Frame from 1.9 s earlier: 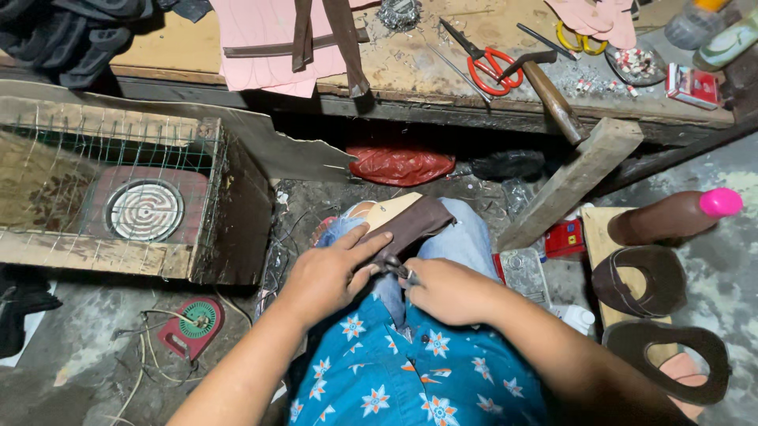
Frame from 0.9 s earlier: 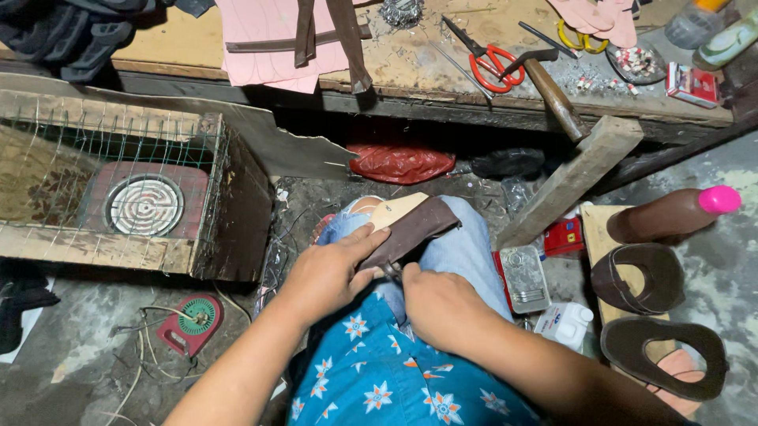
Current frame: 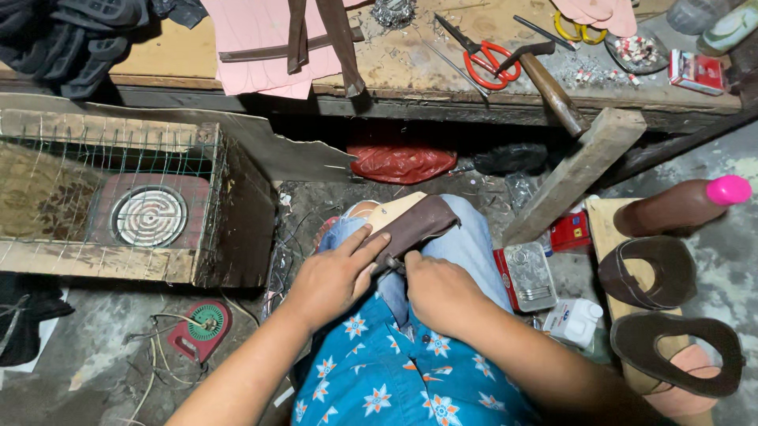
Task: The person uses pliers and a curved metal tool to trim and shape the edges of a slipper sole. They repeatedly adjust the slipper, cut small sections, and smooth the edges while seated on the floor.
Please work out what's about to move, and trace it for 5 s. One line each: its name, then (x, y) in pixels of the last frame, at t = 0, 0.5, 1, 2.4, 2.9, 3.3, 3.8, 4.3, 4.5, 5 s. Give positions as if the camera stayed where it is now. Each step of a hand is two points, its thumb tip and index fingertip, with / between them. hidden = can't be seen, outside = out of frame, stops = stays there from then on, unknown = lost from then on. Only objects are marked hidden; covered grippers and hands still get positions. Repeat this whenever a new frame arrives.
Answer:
metal pliers with gray handles: (397, 265) (396, 263) (400, 255) (422, 277) (464, 327) (475, 328) stops
wooden-handled hammer with curved head: (546, 86) (546, 86) (546, 86) (546, 86) (546, 86) (543, 84) (498, 228) (453, 252) (450, 244) (495, 260)
left hand: (373, 272)/(384, 236) (379, 249)/(385, 220) (385, 242)/(388, 217) (418, 230)/(389, 216) (371, 280)/(353, 225) (382, 249)/(381, 238) (372, 257)/(380, 240) (380, 256)/(385, 239) stops
right hand: (420, 285)/(419, 270) (418, 276)/(417, 263) (412, 274)/(414, 266) (433, 290)/(424, 269) (466, 354)/(456, 313) (540, 123)/(575, 85) (500, 259)/(497, 240) (451, 273)/(459, 257) (462, 275)/(467, 266) (460, 274)/(464, 255)

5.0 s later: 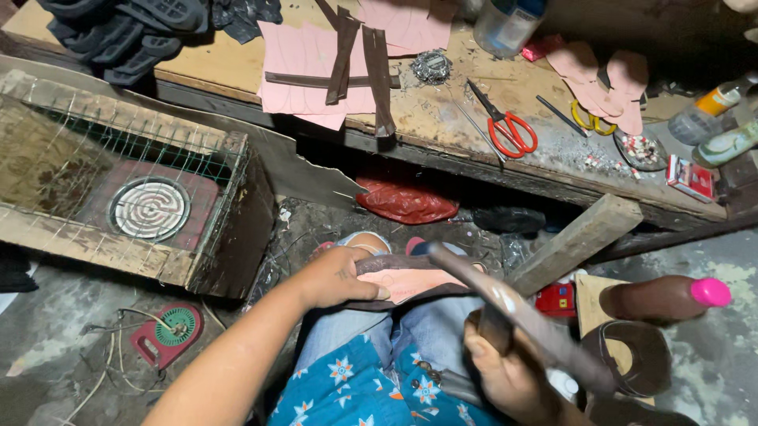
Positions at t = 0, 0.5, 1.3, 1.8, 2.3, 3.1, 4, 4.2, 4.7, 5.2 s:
brown slipper with pink sole on a shoe last: (405, 282) (399, 272) (392, 275) (391, 277) (390, 276) (391, 277) (377, 244) (383, 266) (415, 273) (419, 267)
wooden-handled hammer with curved head: (497, 322) (461, 277) (433, 265) (437, 268) (426, 251) (427, 248) (539, 146) (545, 156) stops
left hand: (380, 296)/(386, 274) (368, 290)/(374, 257) (367, 292)/(375, 261) (367, 292)/(375, 262) (369, 295)/(371, 265) (369, 297)/(370, 266) (374, 249)/(375, 233) (385, 274)/(397, 267) (400, 291)/(399, 255) (406, 274)/(394, 252)
right hand: (457, 328)/(463, 310) (461, 309)/(472, 269) (440, 298)/(444, 251) (449, 298)/(453, 254) (440, 277)/(438, 233) (441, 269)/(435, 234) (506, 174)/(527, 152) (431, 281)/(429, 241) (439, 279)/(440, 253) (439, 258)/(440, 242)

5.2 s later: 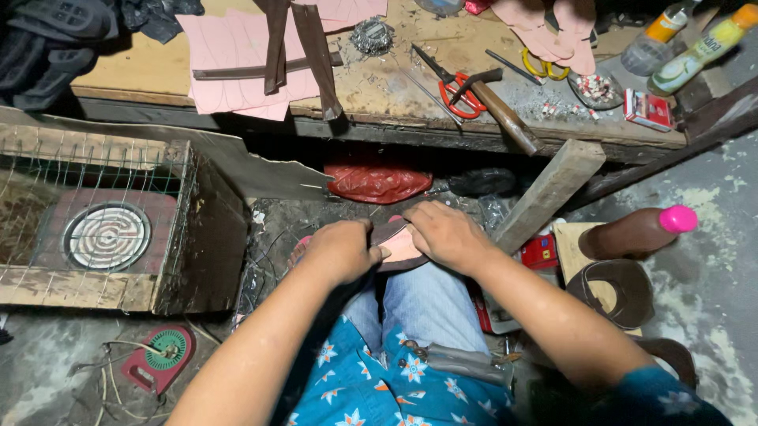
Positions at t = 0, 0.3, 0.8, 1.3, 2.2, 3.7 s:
brown slipper with pink sole on a shoe last: (393, 246) (405, 244) (409, 241) (408, 243) (401, 244) (395, 247)
metal pliers with gray handles: (452, 360) (452, 360) (452, 360) (452, 360) (452, 360) (409, 276)
left hand: (382, 255)/(367, 236) (404, 242)/(398, 225) (399, 225)/(397, 220) (401, 223)/(392, 222) (395, 258)/(382, 234) (366, 289)/(369, 252)
right hand: (412, 234)/(410, 217) (423, 232)/(419, 216) (418, 229)/(420, 219) (414, 225)/(417, 215) (421, 229)/(415, 214) (409, 290)/(423, 276)

